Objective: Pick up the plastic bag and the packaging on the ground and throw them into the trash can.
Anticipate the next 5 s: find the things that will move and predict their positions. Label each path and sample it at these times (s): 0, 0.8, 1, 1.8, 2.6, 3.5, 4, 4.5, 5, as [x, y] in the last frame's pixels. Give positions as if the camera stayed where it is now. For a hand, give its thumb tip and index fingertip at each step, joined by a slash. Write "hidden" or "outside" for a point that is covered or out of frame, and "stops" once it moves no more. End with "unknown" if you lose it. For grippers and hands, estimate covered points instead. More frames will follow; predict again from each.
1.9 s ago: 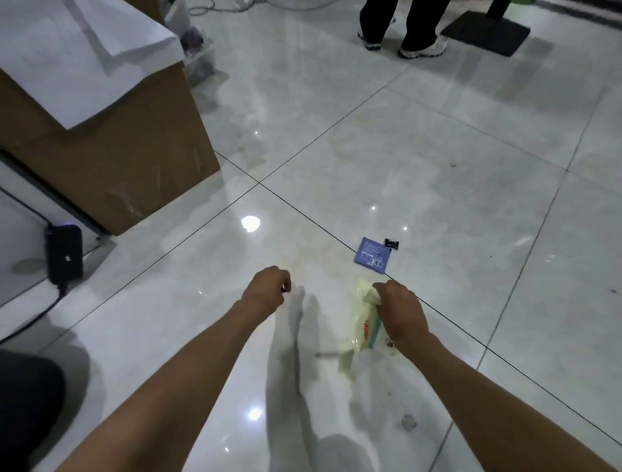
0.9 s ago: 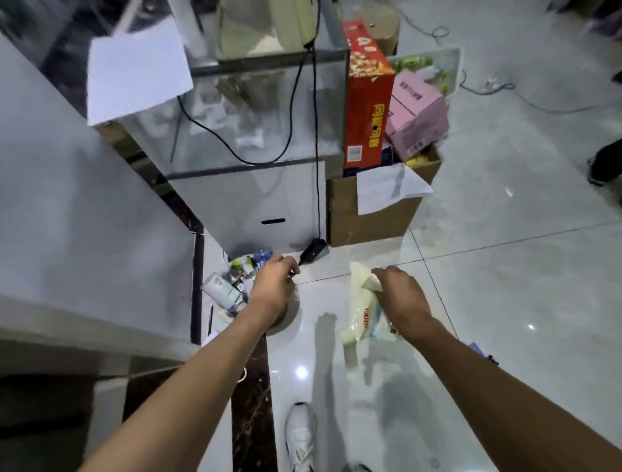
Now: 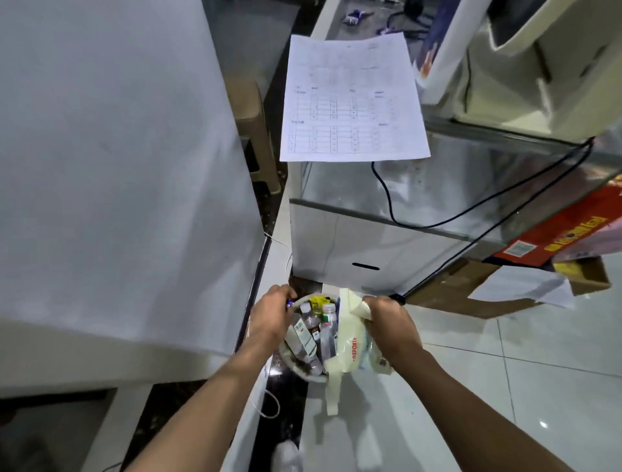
pale yellow plastic bag: [355, 343] [344, 313] [344, 315] [317, 299] [301, 267] [293, 309] [294, 308] [303, 305] [303, 305]
left hand: [290, 309]/[295, 297] [304, 285]/[309, 283] [306, 294]/[302, 291] [292, 281]/[286, 290] [271, 271]/[268, 284] [285, 294]/[286, 301] [292, 295]/[294, 301] [285, 290]/[287, 285] [302, 272]/[290, 255]
right hand: [367, 318]/[362, 309] [350, 297]/[347, 293] [351, 302]/[348, 298] [325, 282]/[329, 267] [315, 261]/[321, 251] [306, 303]/[307, 302] [308, 303]/[310, 305] [310, 279]/[308, 278] [317, 278]/[326, 254]

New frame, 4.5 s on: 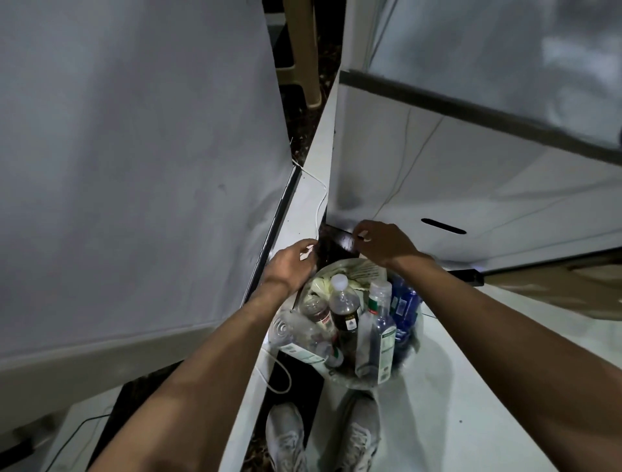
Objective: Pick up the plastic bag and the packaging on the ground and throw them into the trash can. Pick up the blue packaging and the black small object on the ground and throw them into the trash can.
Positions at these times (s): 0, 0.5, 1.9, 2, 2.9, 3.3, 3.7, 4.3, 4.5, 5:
left hand: [313, 251]/[317, 243] [350, 230]/[329, 196] unknown
right hand: [356, 240]/[353, 236] [376, 244]/[396, 201] unknown

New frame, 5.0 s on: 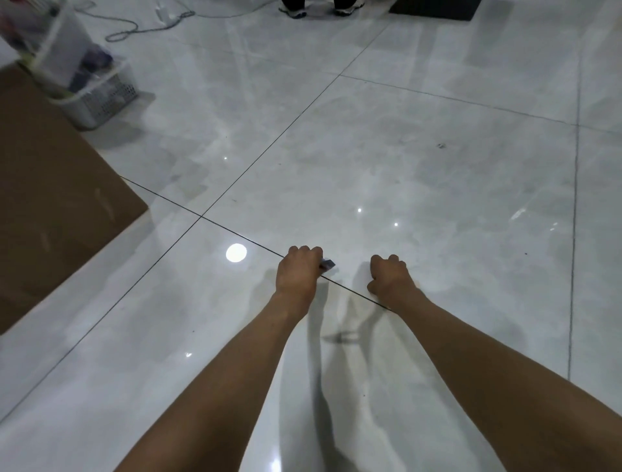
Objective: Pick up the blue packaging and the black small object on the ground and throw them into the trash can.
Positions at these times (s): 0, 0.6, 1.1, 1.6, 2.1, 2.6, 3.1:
blue square packet: [326, 265] [300, 253] hidden hidden hidden hidden hidden
small black packet: [376, 258] [357, 254] hidden hidden hidden hidden hidden
left hand: [320, 261]/[315, 259] [298, 257]/[287, 258] unknown
right hand: [380, 281]/[377, 271] [359, 256]/[357, 248] unknown

